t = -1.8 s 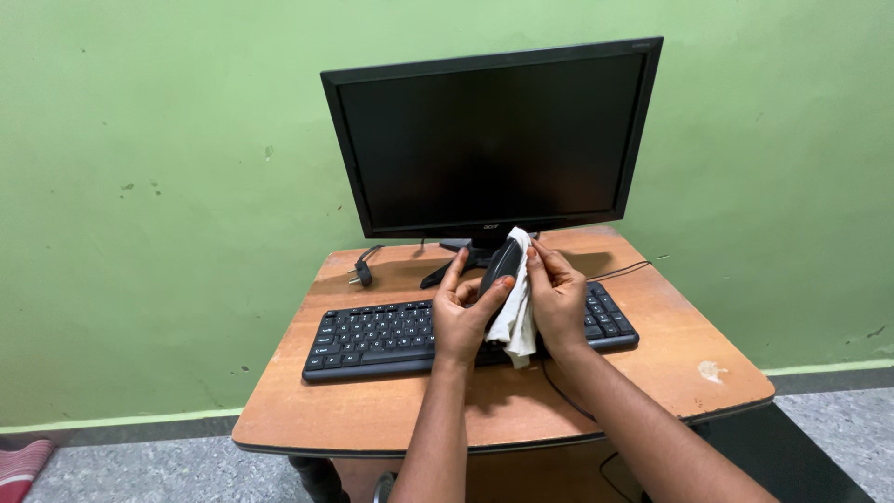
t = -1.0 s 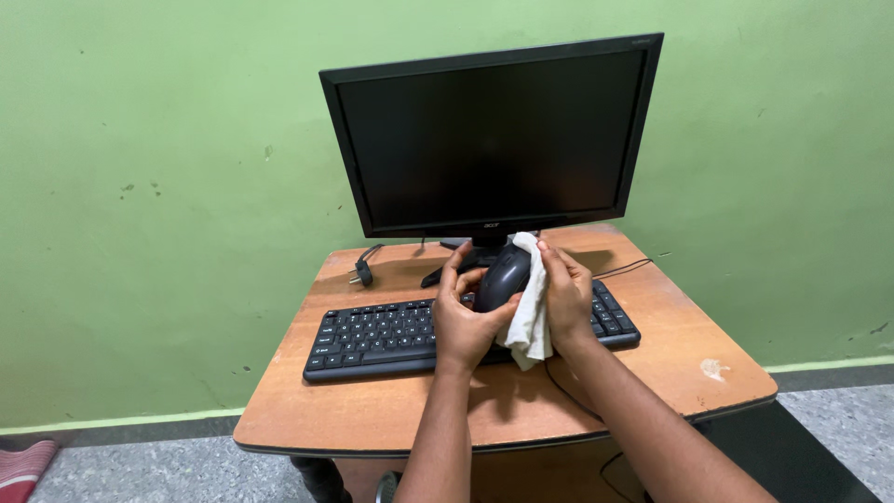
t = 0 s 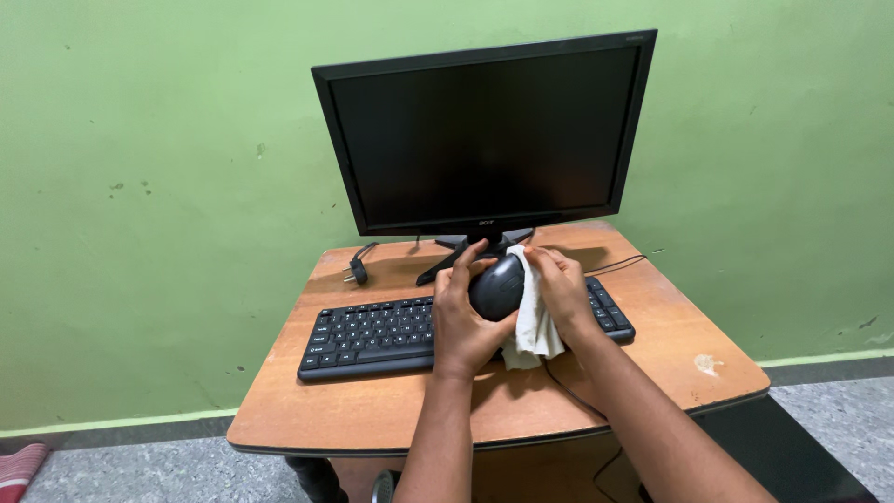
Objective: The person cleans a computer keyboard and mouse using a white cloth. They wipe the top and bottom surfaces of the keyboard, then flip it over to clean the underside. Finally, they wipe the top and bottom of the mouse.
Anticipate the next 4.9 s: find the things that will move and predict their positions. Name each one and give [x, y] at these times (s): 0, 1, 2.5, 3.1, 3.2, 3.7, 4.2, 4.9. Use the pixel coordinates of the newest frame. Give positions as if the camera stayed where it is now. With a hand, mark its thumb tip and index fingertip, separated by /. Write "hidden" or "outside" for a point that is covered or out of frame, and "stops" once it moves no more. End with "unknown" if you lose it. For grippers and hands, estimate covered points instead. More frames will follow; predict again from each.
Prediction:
black computer mouse: [497, 286] [489, 276] hidden [499, 281] [499, 280] [485, 278] [473, 301] hidden
white cloth: [532, 316] [532, 289] [522, 318] [528, 301] [531, 292] [540, 292] [506, 335] [512, 342]
left hand: [521, 309]/[484, 240] [509, 296]/[452, 232] [510, 299]/[481, 234] [522, 301]/[470, 232] [521, 305]/[474, 237] [488, 310]/[479, 264] [496, 311]/[466, 264] [501, 310]/[470, 267]
right hand: [531, 248]/[515, 253] [556, 235]/[547, 233] [494, 281]/[506, 268] [529, 244]/[528, 234] [546, 231]/[539, 222] [557, 235]/[549, 223] [481, 288]/[470, 275] [480, 297]/[472, 283]

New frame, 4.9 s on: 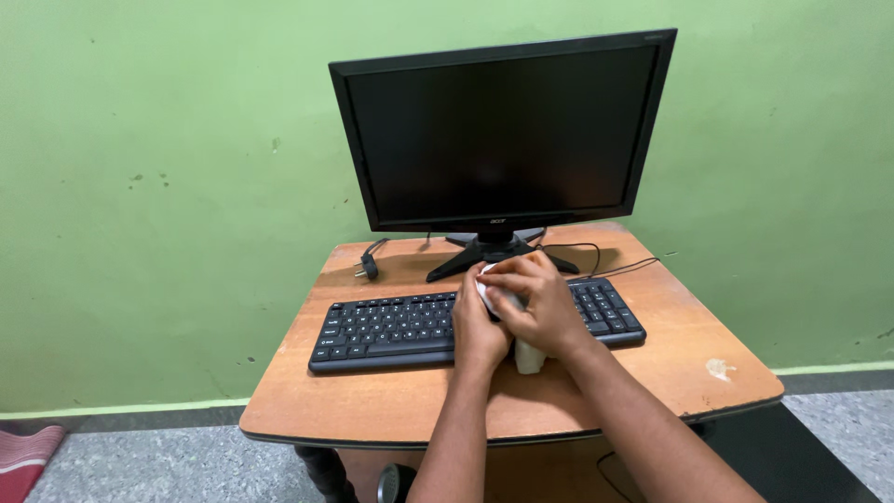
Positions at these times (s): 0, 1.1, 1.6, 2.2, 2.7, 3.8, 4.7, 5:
black computer mouse: hidden [493, 277] [482, 275] [479, 264] [483, 269] hidden [481, 272] [476, 272]
white cloth: [522, 338] [527, 309] [521, 303] [490, 321] [496, 322] [484, 316] [515, 299] [514, 302]
left hand: [512, 306]/[482, 262] [478, 262]/[482, 259] [446, 259]/[476, 256] [439, 261]/[474, 263] [448, 265]/[480, 256] [457, 272]/[484, 271] [449, 268]/[475, 251] [440, 268]/[466, 258]
right hand: [491, 292]/[484, 278] [516, 258]/[519, 243] [510, 259]/[514, 239] [472, 311]/[471, 297] [479, 299]/[470, 282] [468, 303]/[464, 277] [526, 256]/[517, 247] [526, 257]/[522, 246]

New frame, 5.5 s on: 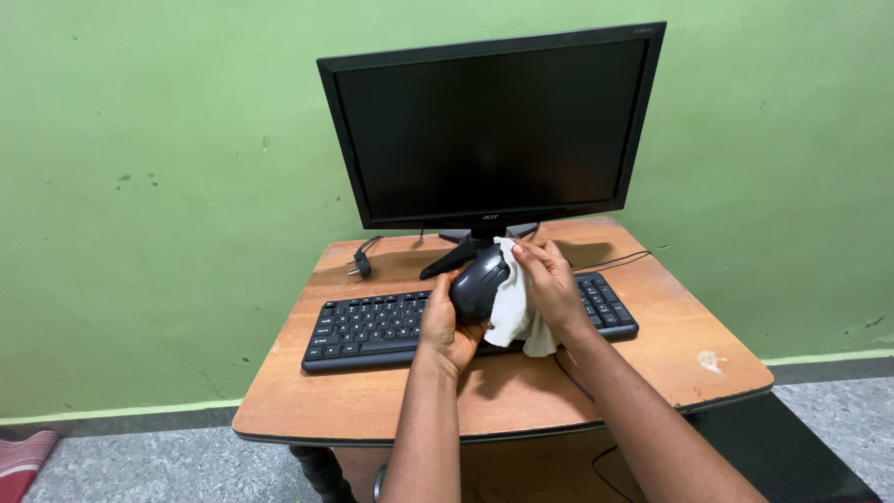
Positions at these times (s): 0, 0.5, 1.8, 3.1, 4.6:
black computer mouse: [478, 284] [453, 276] [468, 288] [470, 269] [469, 271]
white cloth: [515, 305] [493, 302] [506, 301] [474, 320] [475, 336]
left hand: [452, 270]/[472, 268] [422, 269]/[444, 263] [439, 270]/[462, 265] [439, 273]/[461, 248] [435, 265]/[466, 272]
right hand: [520, 248]/[505, 242] [500, 264]/[490, 249] [507, 258]/[497, 247] [461, 316]/[446, 299] [464, 331]/[448, 318]

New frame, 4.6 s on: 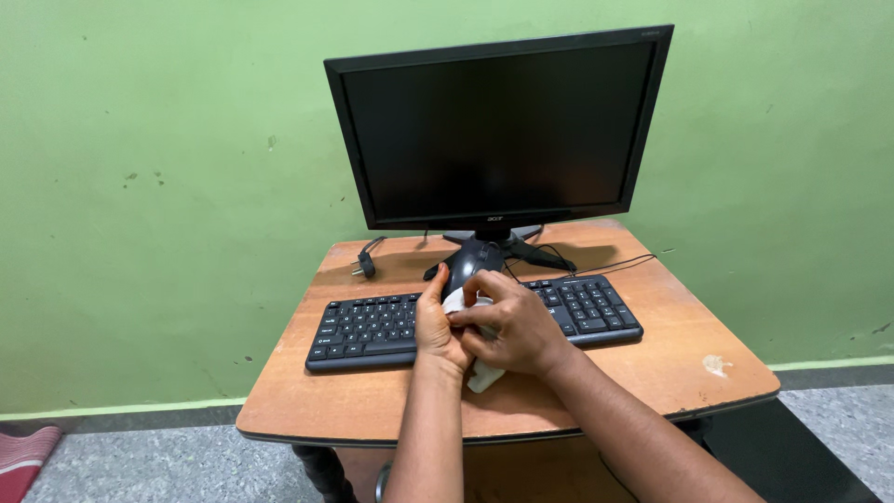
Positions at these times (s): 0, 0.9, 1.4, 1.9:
black computer mouse: [472, 271] [476, 277] [499, 276] [607, 269]
white cloth: [478, 335] [522, 324] [514, 349] [622, 343]
left hand: [438, 264]/[469, 272] [439, 271]/[469, 255] [467, 270]/[481, 256] [502, 268]/[544, 270]
right hand: [466, 331]/[451, 318] [522, 264]/[522, 266] [465, 312]/[531, 257] [595, 297]/[625, 252]

